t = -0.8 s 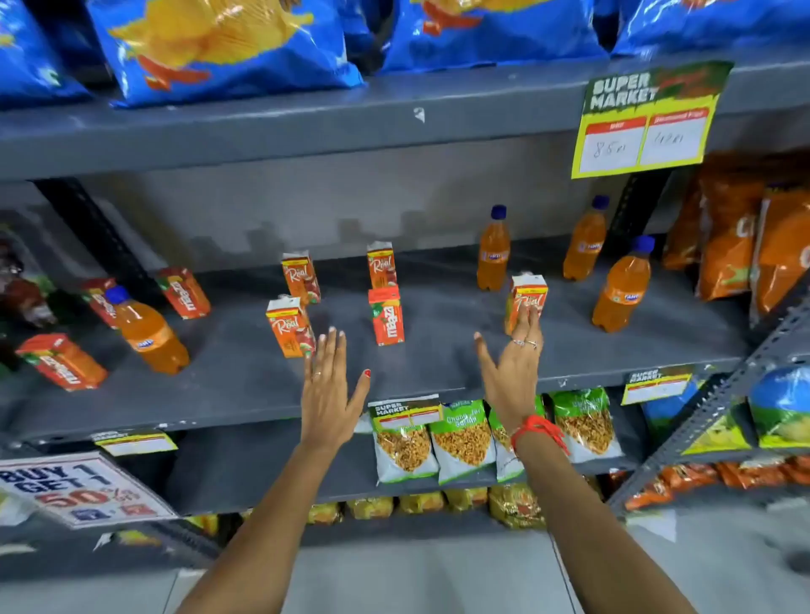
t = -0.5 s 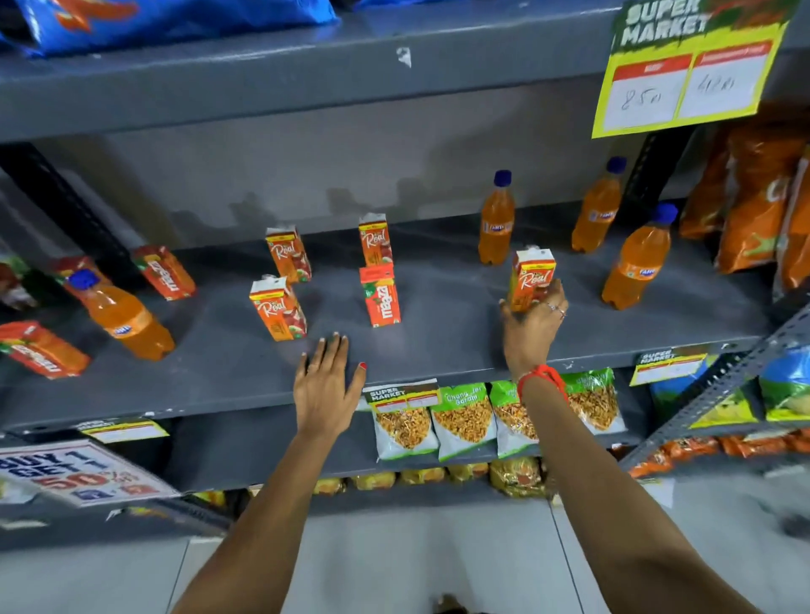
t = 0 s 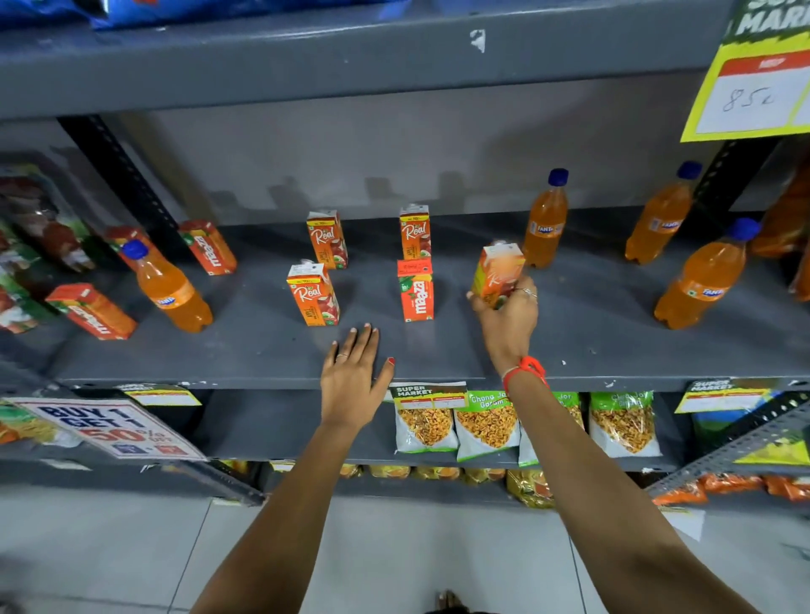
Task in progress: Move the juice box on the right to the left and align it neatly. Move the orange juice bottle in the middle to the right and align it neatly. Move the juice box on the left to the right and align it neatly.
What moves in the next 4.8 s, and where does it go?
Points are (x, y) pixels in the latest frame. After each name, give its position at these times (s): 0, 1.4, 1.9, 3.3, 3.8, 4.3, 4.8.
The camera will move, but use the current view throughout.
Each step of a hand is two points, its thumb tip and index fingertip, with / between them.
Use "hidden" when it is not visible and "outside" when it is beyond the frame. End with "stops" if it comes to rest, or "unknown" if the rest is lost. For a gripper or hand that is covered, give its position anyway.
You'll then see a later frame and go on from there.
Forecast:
orange Real juice carton: (497, 273) (460, 274) (460, 274) (460, 274) (460, 274) (460, 274) (461, 281)
red Maaza juice carton: (415, 290) (301, 333) (250, 280) (244, 284) stops
orange Fanta bottle with blue cap: (168, 290) (168, 290) (168, 290) (438, 309) (573, 281) stops
left hand: (389, 359)/(372, 333) (216, 366)/(195, 344) (193, 367)/(177, 345) (361, 374)/(347, 337) (375, 360)/(361, 343) stops
right hand: (469, 293)/(502, 282) (278, 353)/(308, 335) (232, 298)/(262, 281) (412, 323)/(446, 309) (546, 292)/(584, 279) (490, 307)/(539, 278) (436, 302)/(470, 285)

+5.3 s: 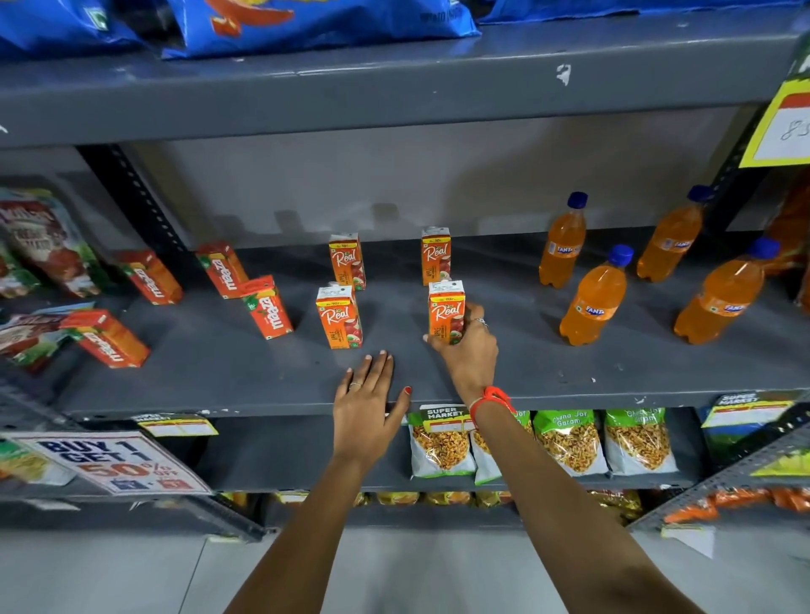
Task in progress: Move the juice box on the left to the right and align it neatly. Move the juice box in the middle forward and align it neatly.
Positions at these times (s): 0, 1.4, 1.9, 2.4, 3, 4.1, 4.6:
red Maaza juice carton: (267, 308) (249, 318) (210, 326) (208, 329) (200, 331) stops
left hand: (405, 387)/(387, 357) (175, 397)/(161, 371) (157, 332)/(172, 322) (160, 330)/(194, 332) (265, 335)/(276, 318) (418, 329)/(422, 319) (423, 329)/(425, 321)
right hand: (423, 334)/(459, 309) (228, 345)/(257, 313) (212, 350)/(226, 323) (212, 350)/(218, 319) (347, 349)/(369, 322) (461, 344)/(467, 312) (467, 343)/(469, 312)

